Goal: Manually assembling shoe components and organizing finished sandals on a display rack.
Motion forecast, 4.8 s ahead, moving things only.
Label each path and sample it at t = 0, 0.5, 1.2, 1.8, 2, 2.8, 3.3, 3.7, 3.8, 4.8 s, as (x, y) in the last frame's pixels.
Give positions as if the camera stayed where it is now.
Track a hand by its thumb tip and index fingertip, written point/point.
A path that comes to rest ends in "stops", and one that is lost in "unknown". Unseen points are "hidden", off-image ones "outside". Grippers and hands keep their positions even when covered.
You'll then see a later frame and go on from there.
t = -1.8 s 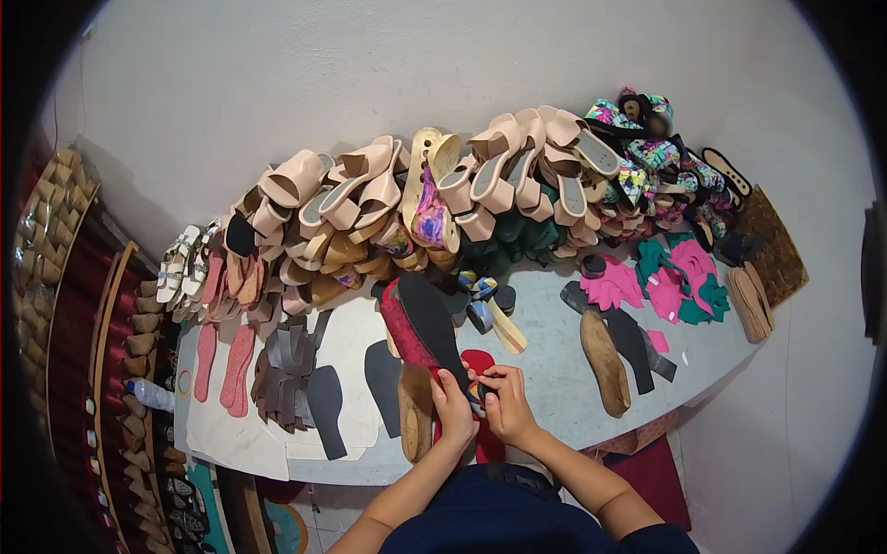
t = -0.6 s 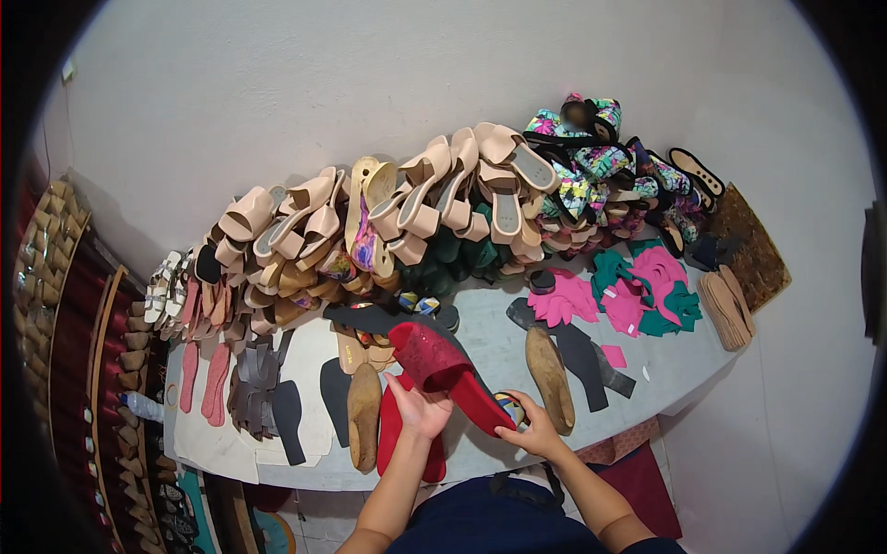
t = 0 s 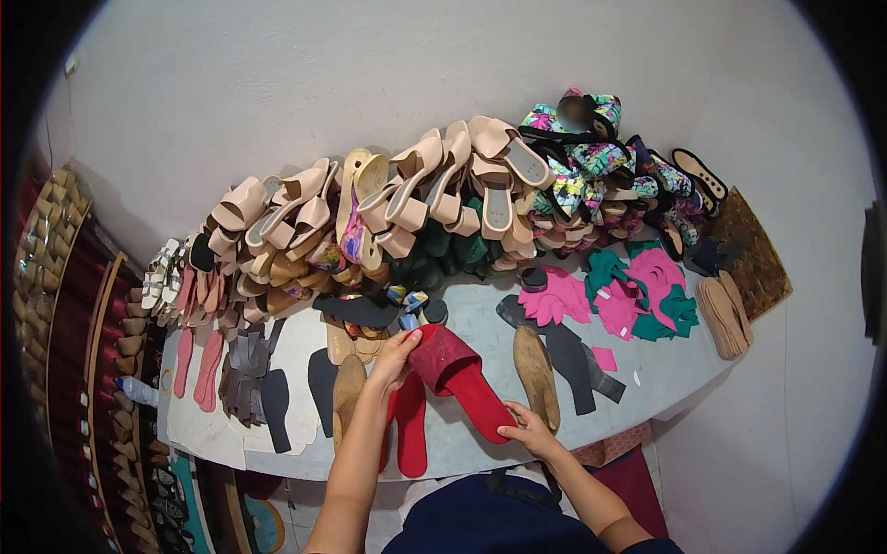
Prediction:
red sandal with patterned heel: (463, 381) (478, 391) stops
left hand: (418, 331)/(428, 333) (466, 335)/(468, 333) (460, 344)/(462, 344) (464, 433)/(466, 415) (481, 456)/(477, 422) (457, 415)/(461, 406) (450, 363)/(462, 363) (471, 399)/(460, 390) (477, 423)/(465, 411) (481, 450)/(471, 446)
right hand: (497, 431)/(497, 405) (487, 442)/(489, 429) (487, 442)/(491, 434) (492, 440)/(495, 424) (492, 438)/(494, 421) (497, 434)/(505, 413) (493, 372)/(492, 365) (490, 397)/(506, 367) (485, 407)/(505, 374) (498, 440)/(501, 425)

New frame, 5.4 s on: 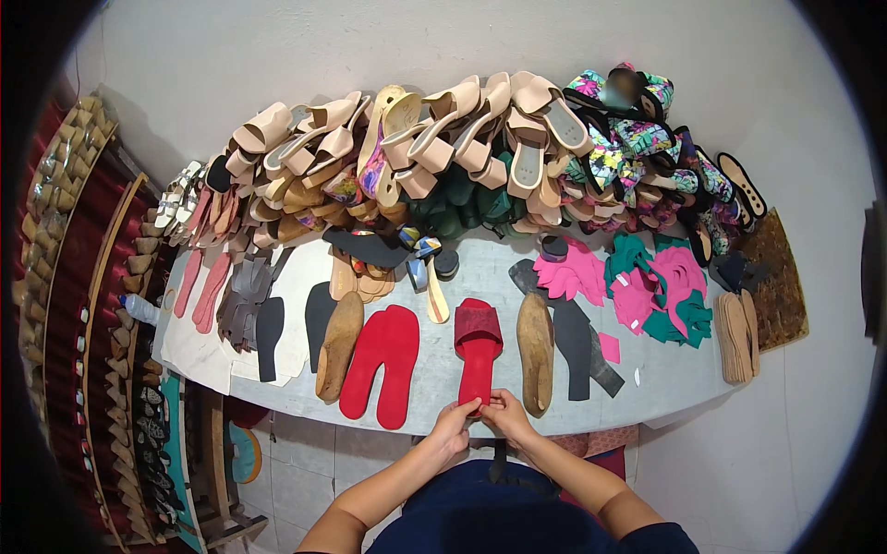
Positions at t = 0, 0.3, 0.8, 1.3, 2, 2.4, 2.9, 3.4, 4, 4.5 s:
red sandal with patterned heel: (477, 356) (477, 356) (473, 360) (432, 344) (193, 399) (137, 386) (104, 296) (98, 279) (100, 278) (98, 286)
left hand: (479, 398)/(476, 401) (472, 392)/(472, 397) (464, 401)/(465, 403) (432, 397)/(434, 392) (219, 432)/(227, 426) (157, 410)/(164, 406) (116, 316)/(122, 316) (99, 280)/(107, 286) (101, 282)/(108, 292) (102, 287)/(108, 292)
right hand: (480, 406)/(484, 396) (479, 404)/(484, 394) (508, 352)/(487, 353) (470, 305)/(440, 305) (189, 364)/(178, 377) (132, 363)/(131, 370) (105, 294)/(104, 284) (97, 272)/(96, 271) (98, 274)/(98, 274) (96, 283)/(99, 282)

